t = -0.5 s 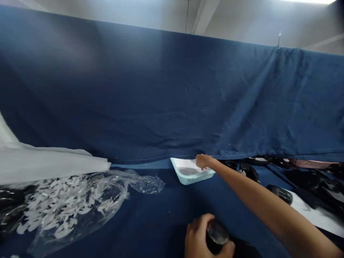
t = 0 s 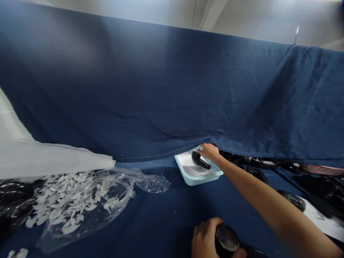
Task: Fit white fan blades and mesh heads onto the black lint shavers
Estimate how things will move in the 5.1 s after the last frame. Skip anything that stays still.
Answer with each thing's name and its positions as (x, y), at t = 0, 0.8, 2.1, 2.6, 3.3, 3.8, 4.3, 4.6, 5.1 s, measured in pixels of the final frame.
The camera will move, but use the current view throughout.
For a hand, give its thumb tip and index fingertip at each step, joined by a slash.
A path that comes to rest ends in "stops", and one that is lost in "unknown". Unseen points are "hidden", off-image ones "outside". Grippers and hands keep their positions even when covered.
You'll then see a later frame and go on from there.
black lint shaver with mesh head: (232, 244) outside hidden hidden hidden hidden hidden hidden hidden
black lint shaver body: (200, 161) (249, 188) hidden hidden outside outside outside outside outside
white fan blade: hidden hidden hidden hidden hidden (251, 247) outside outside outside
left hand: outside/(225, 225) outside/(233, 236) unknown
right hand: (200, 152)/(201, 149) (243, 186)/(235, 175) unknown

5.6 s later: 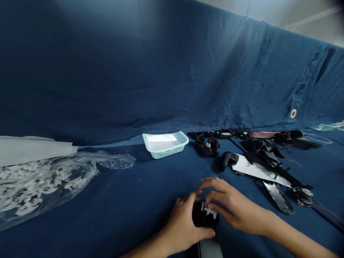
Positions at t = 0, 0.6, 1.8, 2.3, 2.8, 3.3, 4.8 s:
black lint shaver body: (207, 229) (206, 234) (206, 238) (205, 238) (205, 237) (208, 245) hidden
left hand: (215, 241)/(201, 196) (214, 237)/(201, 194) (213, 238)/(202, 195) (213, 238)/(201, 195) (212, 238)/(200, 193) (214, 233)/(201, 193) unknown
right hand: (211, 205)/(208, 210) (211, 205)/(205, 208) (212, 206)/(210, 212) (211, 210)/(202, 212) (210, 208)/(211, 217) (210, 206)/(211, 210) outside

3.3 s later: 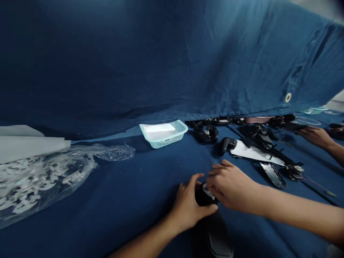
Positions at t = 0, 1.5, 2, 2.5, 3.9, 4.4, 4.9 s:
black lint shaver body: (213, 221) hidden hidden (204, 203) (203, 195) stops
white fan blade: (209, 192) hidden hidden (207, 197) (197, 177) stops
round black-rimmed mesh head: hidden hidden hidden (45, 171) (212, 160) stops
right hand: (213, 187)/(214, 191) outside outside (60, 178)/(49, 170) (217, 161)/(216, 156) stops

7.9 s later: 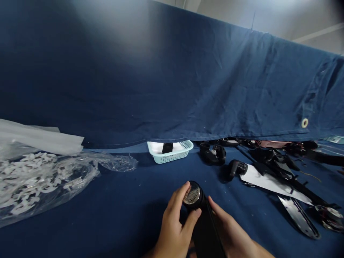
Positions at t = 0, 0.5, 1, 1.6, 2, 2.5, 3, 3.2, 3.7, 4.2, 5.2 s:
black lint shaver body: (203, 228) (204, 199) (211, 195) (229, 213) (214, 200) (216, 198) (215, 200) (217, 199) (213, 200) (221, 201) (219, 202)
round black-rimmed mesh head: (192, 194) (186, 194) (196, 190) (210, 196) (198, 191) (200, 188) (198, 189) (200, 188) (198, 191) (204, 193) (203, 199)
left hand: (195, 208)/(189, 184) (191, 199)/(187, 184) (202, 195)/(195, 184) (221, 231)/(223, 221) (202, 193)/(197, 182) (204, 194)/(193, 174) (201, 193)/(188, 175) (203, 207)/(191, 172) (209, 213)/(199, 171) (210, 195)/(201, 183) (215, 206)/(207, 189)
right hand: (205, 194)/(184, 206) (211, 210)/(208, 182) (219, 206)/(211, 181) (229, 186)/(209, 190) (222, 201)/(213, 183) (224, 196)/(215, 178) (221, 195)/(211, 183) (222, 194)/(212, 185) (219, 201)/(211, 187) (231, 209)/(222, 184) (225, 216)/(215, 187)

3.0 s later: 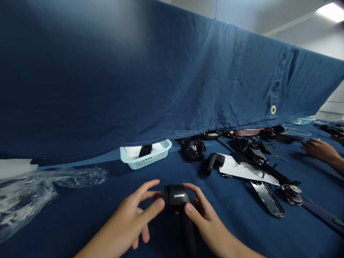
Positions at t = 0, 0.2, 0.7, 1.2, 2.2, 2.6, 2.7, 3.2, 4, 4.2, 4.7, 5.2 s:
black lint shaver body: (183, 208) (184, 207) (180, 209) (186, 209) (185, 211) (190, 234) (187, 246) (189, 252) (186, 226) (186, 226) (182, 220) (184, 225)
round black-rimmed mesh head: (166, 199) (166, 198) (164, 201) (169, 204) (168, 211) (173, 226) (169, 241) (172, 245) (167, 225) (168, 226) (161, 219) (163, 226)
left hand: (165, 205)/(159, 183) (167, 221)/(161, 179) (172, 227)/(166, 177) (171, 208)/(168, 191) (175, 220)/(171, 199) (189, 256)/(174, 204) outside/(178, 217) outside/(184, 223) (175, 235)/(170, 205) (177, 238)/(171, 206) (170, 226)/(166, 201) (172, 232)/(169, 207)
right hand: (186, 202)/(182, 188) (186, 202)/(181, 190) (185, 210)/(181, 192) (195, 218)/(190, 188) (191, 226)/(186, 191) (186, 209)/(166, 227) (181, 221)/(165, 225) (182, 247)/(174, 235) (186, 212)/(172, 207) (187, 213)/(172, 203) (187, 229)/(171, 202) (192, 234)/(176, 211)

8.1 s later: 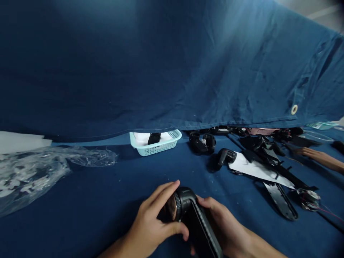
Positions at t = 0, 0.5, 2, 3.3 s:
black lint shaver body: (198, 216) (199, 228) (192, 207) (194, 212)
round black-rimmed mesh head: (174, 206) (175, 226) (173, 216) (171, 219)
left hand: (188, 233)/(179, 185) outside/(184, 204) (187, 222)/(181, 189) (179, 214)/(180, 190)
right hand: (196, 197)/(180, 209) (200, 210)/(179, 211) (200, 208)/(186, 189) (196, 211)/(182, 192)

